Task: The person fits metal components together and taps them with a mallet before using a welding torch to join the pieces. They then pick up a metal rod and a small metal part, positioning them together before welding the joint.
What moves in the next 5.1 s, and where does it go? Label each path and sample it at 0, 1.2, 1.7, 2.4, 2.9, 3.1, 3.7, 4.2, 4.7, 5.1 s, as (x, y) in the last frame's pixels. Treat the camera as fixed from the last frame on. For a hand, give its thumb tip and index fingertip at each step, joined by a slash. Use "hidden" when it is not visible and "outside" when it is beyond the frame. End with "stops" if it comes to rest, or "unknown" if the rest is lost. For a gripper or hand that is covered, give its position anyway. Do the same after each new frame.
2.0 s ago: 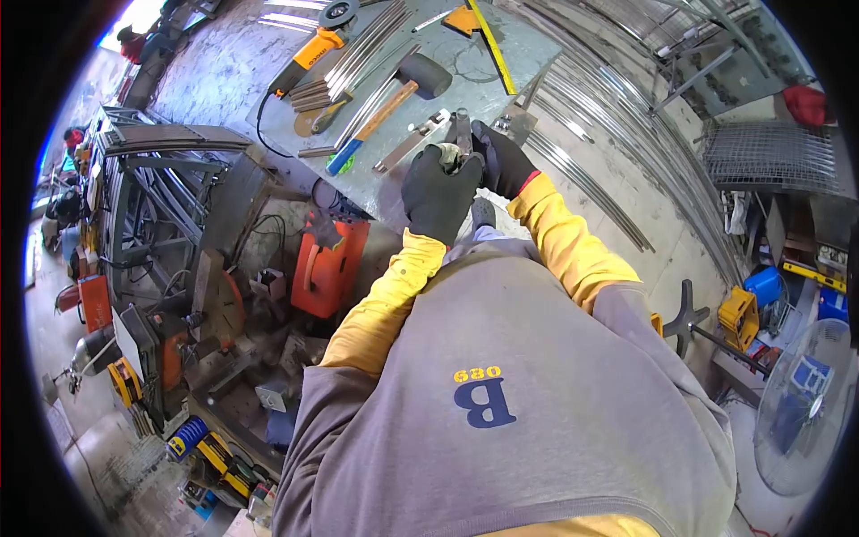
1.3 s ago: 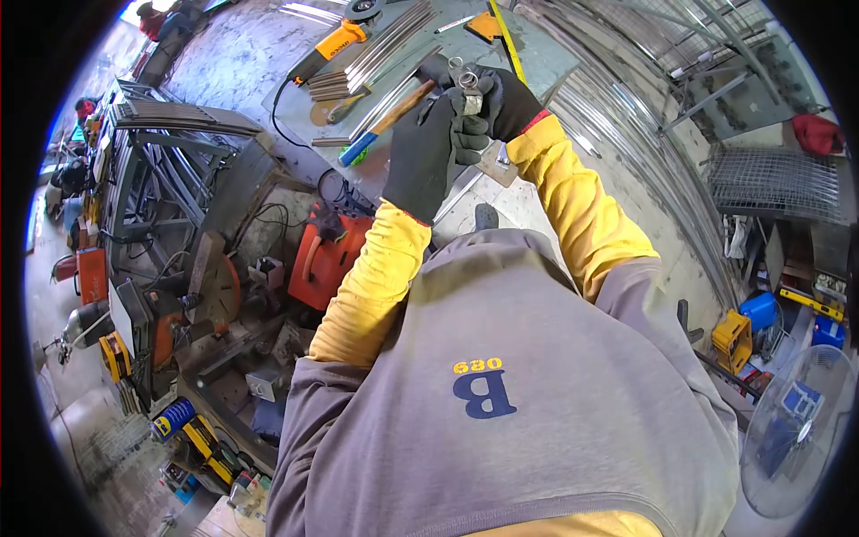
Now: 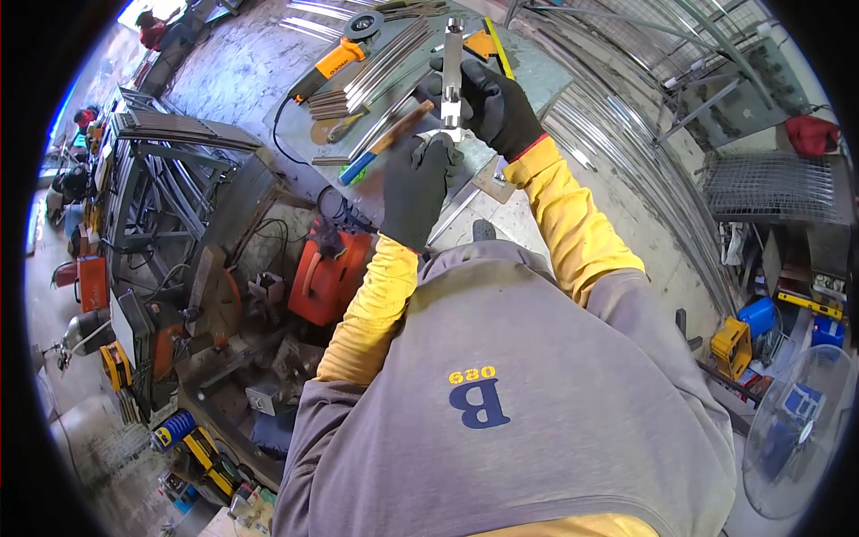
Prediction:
flat steel latch bar with tube rings: (452, 78) (441, 84) (440, 84) (443, 88) (448, 96) (452, 114) (453, 158) (456, 163) (476, 159) (463, 167)
TIG welding torch with pink nozzle: hidden hidden hidden hidden hidden hidden hidden hidden (407, 218) (391, 235)
left hand: (442, 141)/(455, 147) (434, 155)/(451, 156) (433, 153)/(450, 155) (433, 157)/(451, 157) (439, 163)/(455, 166) (440, 170)/(455, 172) (418, 193)/(420, 208) (386, 318)/(386, 320) (423, 208)/(421, 205) (420, 205)/(421, 205)
right hand: (471, 70)/(444, 65) (470, 67)/(438, 76) (472, 60)/(430, 77) (465, 68)/(441, 84) (472, 74)/(442, 90) (473, 89)/(450, 105) (467, 149)/(475, 164) (452, 152)/(472, 165) (464, 142)/(484, 159) (454, 147)/(477, 164)

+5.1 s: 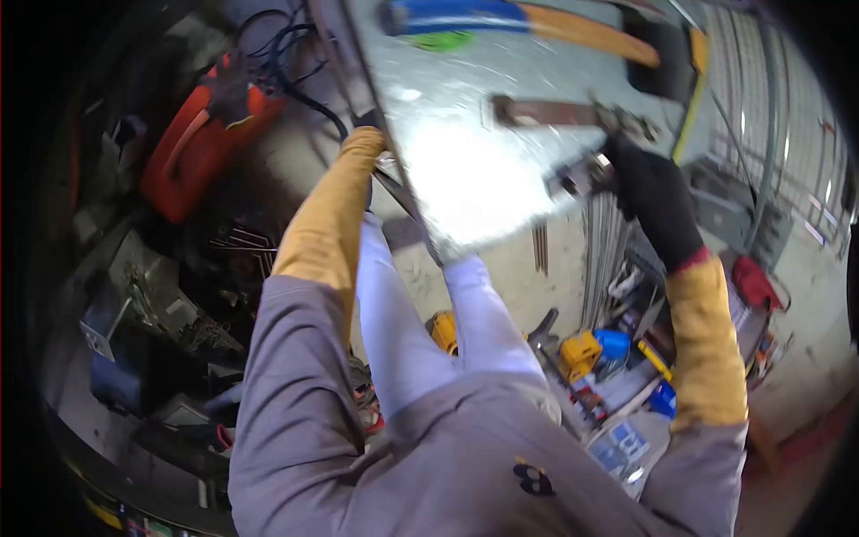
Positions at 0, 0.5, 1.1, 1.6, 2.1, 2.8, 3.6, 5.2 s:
flat steel latch bar with tube rings: (596, 166) (600, 156) (589, 170) (596, 194) (595, 200) (587, 194) (573, 183) hidden
TIG welding torch with pink nozzle: (342, 133) (294, 194) (411, 408) (542, 323) (549, 288) (582, 292) (582, 294) (593, 294)
left hand: (406, 107)/(404, 105) (293, 220)/(303, 210) (440, 425)/(420, 404) (529, 349)/(533, 314) (555, 317)/(526, 277) (590, 312)/(553, 287) (603, 318)/(560, 259) (608, 312)/(564, 277)
right hand: (622, 140)/(611, 178) (624, 151)/(606, 171) (606, 184)/(588, 163) (620, 190)/(608, 195) (616, 196)/(614, 198) (611, 199)/(604, 175) (607, 188)/(601, 139) unknown

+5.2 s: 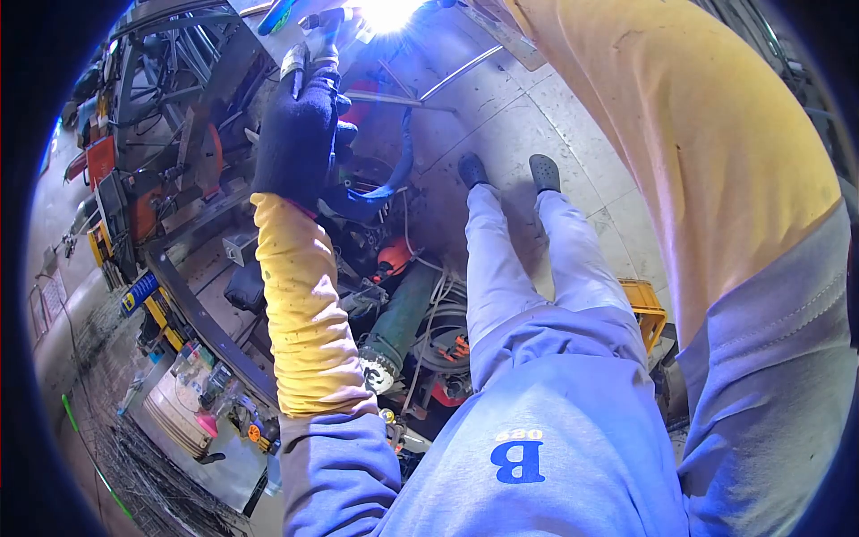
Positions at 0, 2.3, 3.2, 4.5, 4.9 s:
flat steel latch bar with tube rings: hidden hidden (386, 9) outside outside
TIG welding torch with pink nozzle: (322, 64) hidden (263, 160) (289, 47) (289, 50)

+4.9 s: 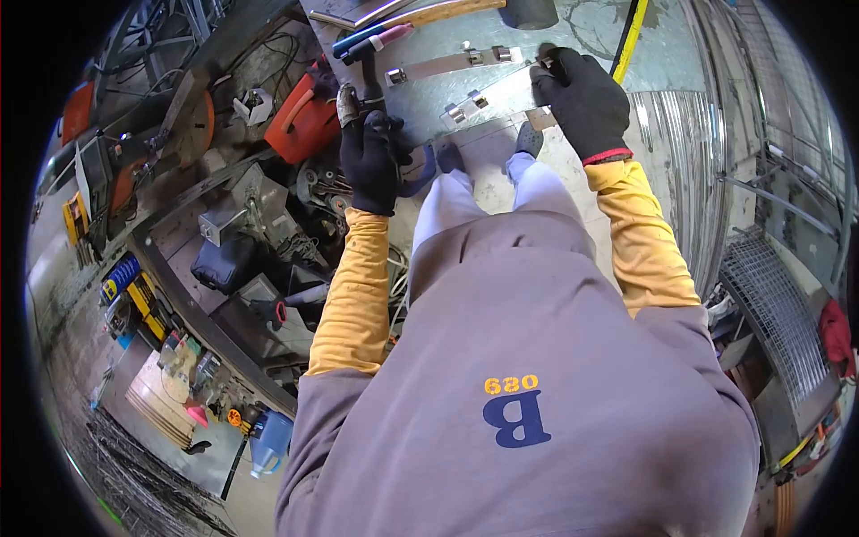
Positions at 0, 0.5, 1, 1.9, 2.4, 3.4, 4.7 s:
flat steel latch bar with tube rings: (503, 91) (515, 107) (517, 108) (509, 120) (476, 134) (457, 110) (481, 115)
TIG welding torch with pink nozzle: (372, 101) (377, 105) (383, 104) (386, 97) (389, 97) (375, 149) (402, 144)
left hand: (374, 117)/(381, 109) (381, 121)/(388, 110) (380, 116)/(388, 100) (383, 117)/(380, 87) (387, 118)/(392, 102) (366, 170)/(372, 144) (403, 166)/(407, 157)
right hand: (539, 75)/(552, 57) (561, 102)/(579, 100) (567, 137)/(565, 138) (568, 167)/(566, 160) (508, 172)/(494, 154) (431, 123)/(425, 142) (450, 116)/(505, 77)

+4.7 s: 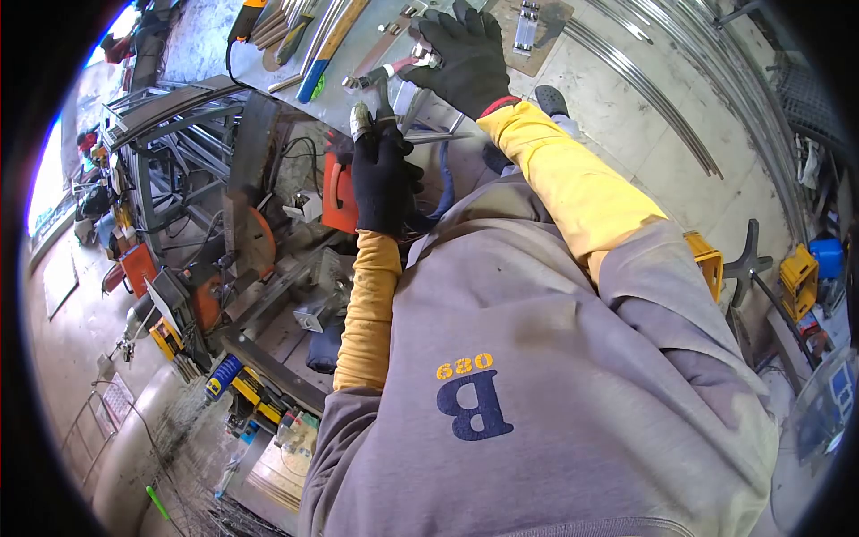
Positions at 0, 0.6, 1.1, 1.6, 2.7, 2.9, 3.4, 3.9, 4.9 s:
flat steel latch bar with tube rings: (427, 56) (425, 53) (426, 53) (426, 52) (426, 52) (426, 52) (426, 52) (426, 52) (417, 75)
TIG welding torch with pink nozzle: (381, 118) (383, 115) (379, 114) (379, 112) (380, 112) (379, 113) (378, 111) (377, 111) (338, 213)
left hand: (391, 132)/(397, 128) (392, 135)/(394, 131) (389, 134)/(389, 125) (386, 136)/(390, 128) (385, 136)/(389, 130) (382, 137)/(389, 133) (380, 137)/(384, 132) (382, 135)/(387, 133) (349, 222)/(321, 213)
right hand: (405, 74)/(417, 17) (406, 71)/(416, 20) (413, 60)/(427, 22) (405, 70)/(417, 17) (406, 69)/(420, 21) (406, 69)/(419, 18) (409, 66)/(421, 16) (405, 69)/(422, 21) (408, 79)/(429, 102)

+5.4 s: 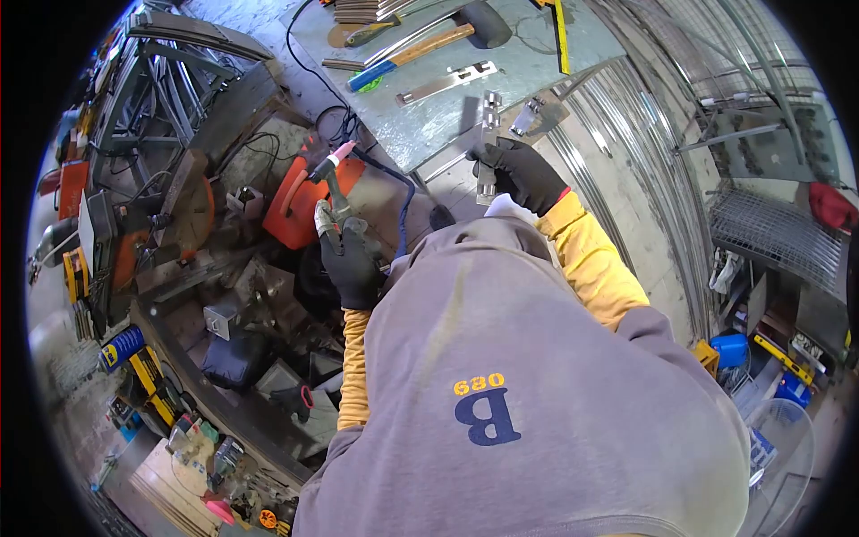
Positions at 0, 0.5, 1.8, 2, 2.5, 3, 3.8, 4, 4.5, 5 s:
flat steel latch bar with tube rings: (487, 148) (491, 136) (537, 87) (545, 42) (513, 13) (509, 5) (479, 39) (451, 115) (440, 137) (434, 130)
TIG welding torch with pink nozzle: (340, 208) (357, 199) (374, 186) (377, 148) (402, 121) (399, 118) (393, 116) (351, 148) (327, 214) (353, 179)
left hand: (349, 223)/(325, 204) (366, 214)/(341, 192) (380, 201)/(357, 177) (387, 169)/(369, 143) (404, 131)/(387, 110) (401, 130)/(403, 123) (398, 130)/(399, 123) (346, 167)/(356, 156) (320, 231)/(335, 220) (353, 200)/(363, 190)
right hand: (483, 145)/(473, 152) (480, 141)/(472, 145) (539, 81)/(512, 72) (554, 38)/(514, 27) (488, 19)/(480, 12) (492, 4)/(481, 8) (474, 37)/(456, 46) (474, 120)/(469, 115) (457, 120)/(440, 119) (452, 114)/(441, 103)

